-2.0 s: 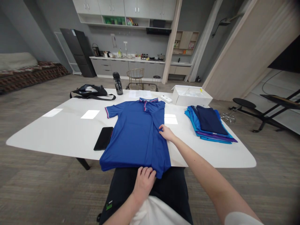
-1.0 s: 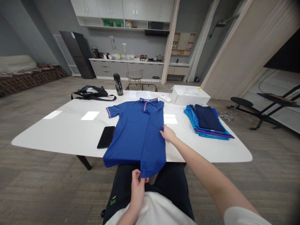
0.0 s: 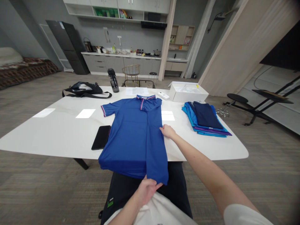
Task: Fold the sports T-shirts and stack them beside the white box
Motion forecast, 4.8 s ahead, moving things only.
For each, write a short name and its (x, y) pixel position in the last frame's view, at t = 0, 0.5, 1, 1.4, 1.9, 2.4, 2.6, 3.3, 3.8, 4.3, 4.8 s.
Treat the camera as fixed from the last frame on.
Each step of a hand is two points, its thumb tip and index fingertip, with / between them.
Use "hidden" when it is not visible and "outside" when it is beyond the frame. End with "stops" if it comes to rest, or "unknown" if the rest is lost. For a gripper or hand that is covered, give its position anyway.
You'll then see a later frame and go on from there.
royal blue polo shirt with striped collar: (136, 130) (136, 129) (137, 129) (140, 127) (141, 125) (141, 124) (140, 123) (139, 126) (139, 126) (137, 123) (141, 124)
left hand: (156, 184)/(157, 174) (154, 167)/(151, 171) (153, 131)/(154, 132) (146, 101)/(141, 100) (143, 96)/(143, 96) (145, 98)/(142, 94) (151, 103)/(152, 101) (157, 117)/(158, 113) (165, 114)/(164, 112) (164, 102)/(163, 102) (165, 108)/(165, 104)
right hand: (160, 128)/(163, 130) (160, 126)/(161, 124) (160, 113)/(161, 111) (159, 100)/(161, 99) (162, 100)/(162, 101) (162, 99)/(164, 97) (156, 103)/(156, 101) (151, 128)/(153, 122) (153, 153)/(152, 140) (149, 155)/(146, 150) (151, 162)/(149, 147)

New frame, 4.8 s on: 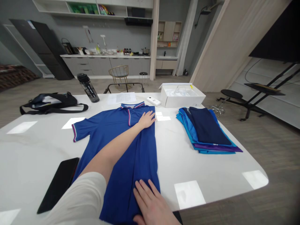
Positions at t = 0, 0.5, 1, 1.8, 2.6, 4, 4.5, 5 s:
royal blue polo shirt with striped collar: (123, 147) (118, 153) (115, 157) (113, 163) (121, 149) (135, 152) (139, 152) (134, 143)
left hand: (155, 119)/(155, 114) (157, 155)/(154, 142) outside/(162, 208) (79, 205)/(82, 191) outside unknown
right hand: (136, 217)/(133, 189) outside outside/(150, 218) (96, 155)/(98, 154) (78, 134)/(80, 129) (130, 106)/(129, 106) (139, 114)/(142, 113) unknown

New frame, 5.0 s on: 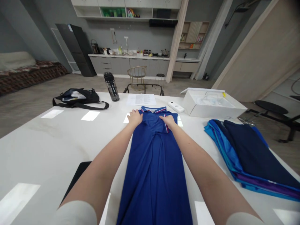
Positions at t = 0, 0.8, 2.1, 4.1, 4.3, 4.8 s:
royal blue polo shirt with striped collar: (153, 153) (154, 148) (156, 169) (155, 177) (156, 178) (157, 200)
left hand: (142, 114)/(139, 113) (145, 108)/(144, 106) (157, 207)/(156, 184) outside outside outside

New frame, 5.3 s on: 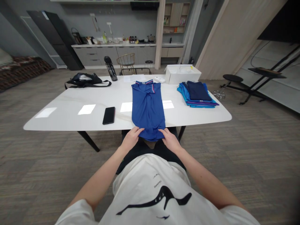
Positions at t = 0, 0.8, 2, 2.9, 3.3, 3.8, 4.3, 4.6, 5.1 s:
royal blue polo shirt with striped collar: (148, 108) (147, 97) (147, 93) (147, 93) (147, 93) (147, 93) (149, 76) (159, 62) (205, 71)
left hand: (136, 135)/(144, 129) (145, 108)/(144, 112) (138, 80)/(138, 81) (146, 87)/(145, 84) (139, 85)/(134, 83) (141, 81)/(141, 81) (143, 67)/(143, 67) (150, 52)/(149, 52) (200, 44)/(199, 43)
right hand: (166, 138)/(159, 130) (157, 111)/(157, 116) (153, 82)/(154, 81) (146, 85)/(147, 84) (151, 84)/(156, 81) (150, 85)/(152, 84) (157, 70)/(157, 70) (169, 57)/(170, 57) (228, 44)/(232, 44)

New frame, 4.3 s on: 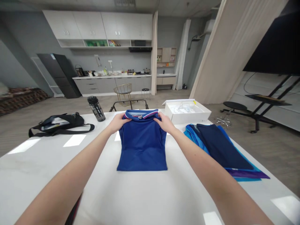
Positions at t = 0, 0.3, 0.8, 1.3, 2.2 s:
royal blue polo shirt with striped collar: (142, 140) (161, 154) outside (230, 148) (227, 151)
left hand: (133, 119)/(134, 116) (141, 117)/(141, 111) (287, 134)/(260, 118) (213, 117)/(209, 116) (175, 135)/(176, 136)
right hand: (154, 118)/(155, 117) (176, 115)/(176, 112) outside (233, 118)/(236, 116) (179, 133)/(180, 133)

